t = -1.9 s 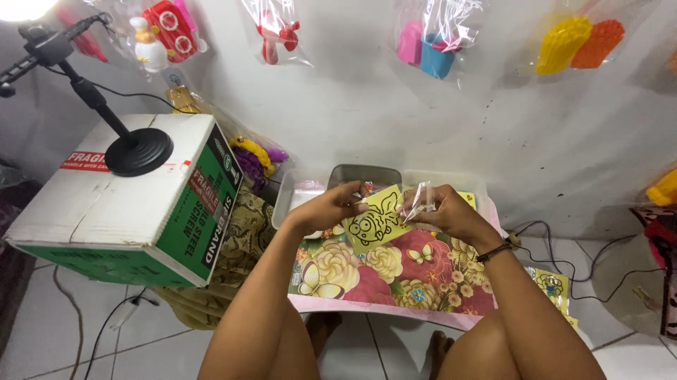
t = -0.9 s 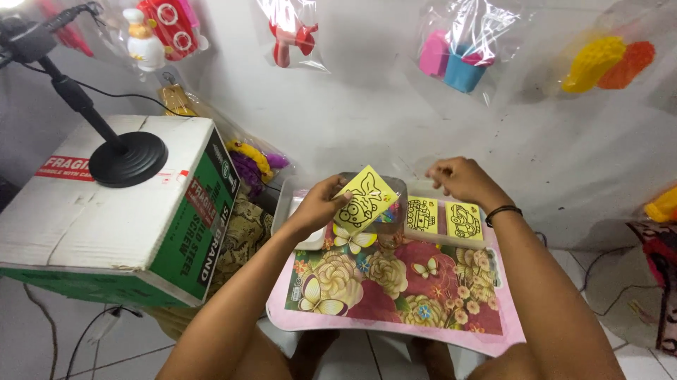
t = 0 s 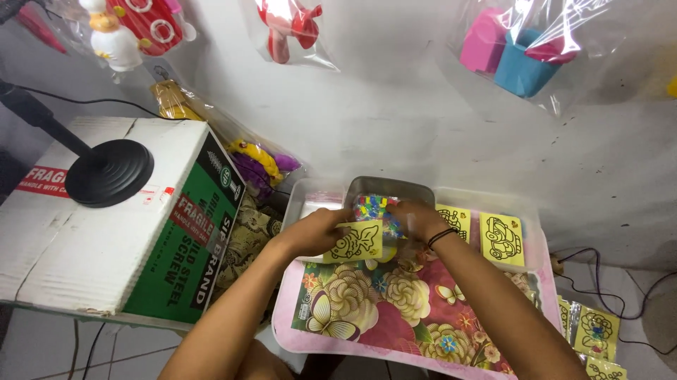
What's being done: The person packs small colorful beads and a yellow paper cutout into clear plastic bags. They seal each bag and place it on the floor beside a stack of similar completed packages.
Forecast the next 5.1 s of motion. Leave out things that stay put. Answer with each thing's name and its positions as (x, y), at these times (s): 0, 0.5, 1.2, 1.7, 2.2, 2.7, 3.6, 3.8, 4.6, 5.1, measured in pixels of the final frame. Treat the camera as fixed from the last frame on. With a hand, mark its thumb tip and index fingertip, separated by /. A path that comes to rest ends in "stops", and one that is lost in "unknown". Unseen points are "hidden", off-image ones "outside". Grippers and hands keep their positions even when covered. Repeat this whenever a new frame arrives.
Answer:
clear plastic bag with yellow fish card: (354, 242) (359, 244) (362, 223) (372, 247) (375, 255) (387, 264) (387, 265) (390, 266) (396, 255) (393, 256)
small bunch of colorful beads: hidden hidden (450, 189) (454, 219) (449, 228) (432, 236) (425, 247) (424, 250) (421, 262) (408, 260)
left hand: (346, 230)/(352, 223) (352, 232)/(359, 221) (350, 219)/(354, 207) (359, 239)/(360, 229) (365, 247)/(365, 239) (376, 249)/(378, 245) (375, 248)/(376, 248) (377, 250)/(378, 250) (384, 241)/(388, 239) (381, 243)/(387, 239)
right hand: (404, 224)/(390, 211) (407, 212)/(400, 207) (459, 191)/(452, 174) (461, 220)/(457, 208) (459, 227)/(455, 215) (443, 237)/(437, 218) (428, 254)/(430, 234) (429, 252)/(429, 239) (440, 250)/(440, 239) (434, 253)/(433, 243)

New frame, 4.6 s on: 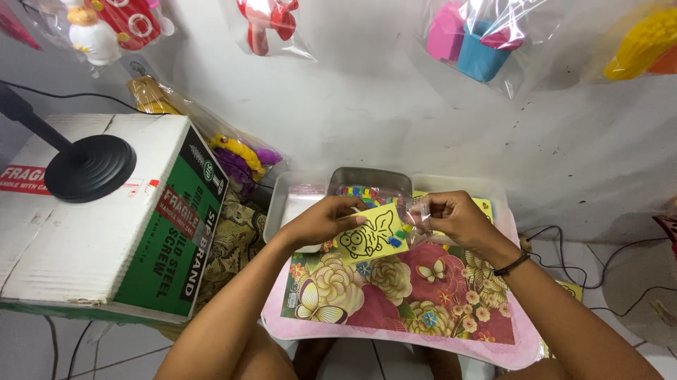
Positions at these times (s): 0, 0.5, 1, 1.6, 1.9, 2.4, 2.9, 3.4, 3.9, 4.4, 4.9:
clear plastic bag with yellow fish card: (374, 232) (371, 233) (371, 232) (378, 228) (378, 230) (376, 224) (373, 214) (374, 223) (382, 240) (387, 231) (387, 233)
small bunch of colorful beads: (398, 237) (385, 236) (382, 238) (383, 231) (378, 235) (370, 232) (367, 224) (372, 237) (387, 255) (394, 248) (393, 249)
left hand: (362, 219)/(366, 217) (360, 220)/(365, 217) (361, 218)/(366, 214) (369, 227)/(372, 214) (369, 227)/(373, 212) (365, 223)/(369, 208) (362, 214)/(362, 197) (374, 227)/(368, 203) (370, 204)/(368, 201) stops
right hand: (414, 224)/(414, 215) (409, 227)/(407, 219) (409, 228)/(406, 218) (403, 224)/(410, 227) (399, 227)/(411, 229) (413, 200)/(414, 201) (400, 215)/(404, 183) (399, 211)/(399, 203) (403, 217)/(403, 211) (412, 198)/(407, 202) (408, 204)/(408, 204)

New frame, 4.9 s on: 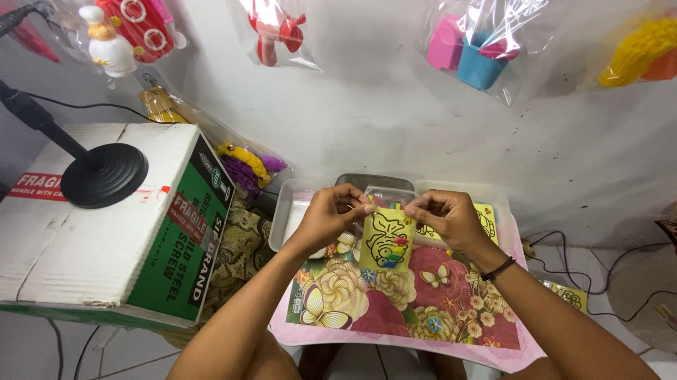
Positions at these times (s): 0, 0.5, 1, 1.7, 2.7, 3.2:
clear plastic bag with yellow fish card: (388, 237) (384, 226) (389, 216) (394, 233) (392, 238) (399, 234)
small bunch of colorful beads: (395, 253) (392, 237) (397, 226) (404, 247) (399, 254) (406, 249)
left hand: (371, 208)/(367, 205) (368, 194)/(366, 195) (369, 199)/(369, 190) (359, 188)/(358, 196) (382, 209)/(384, 205) (387, 202)/(388, 196)
right hand: (409, 209)/(409, 210) (416, 204)/(429, 167) (411, 205)/(408, 192) (415, 205)/(415, 207) (420, 217)/(411, 221) (426, 225)/(422, 204)

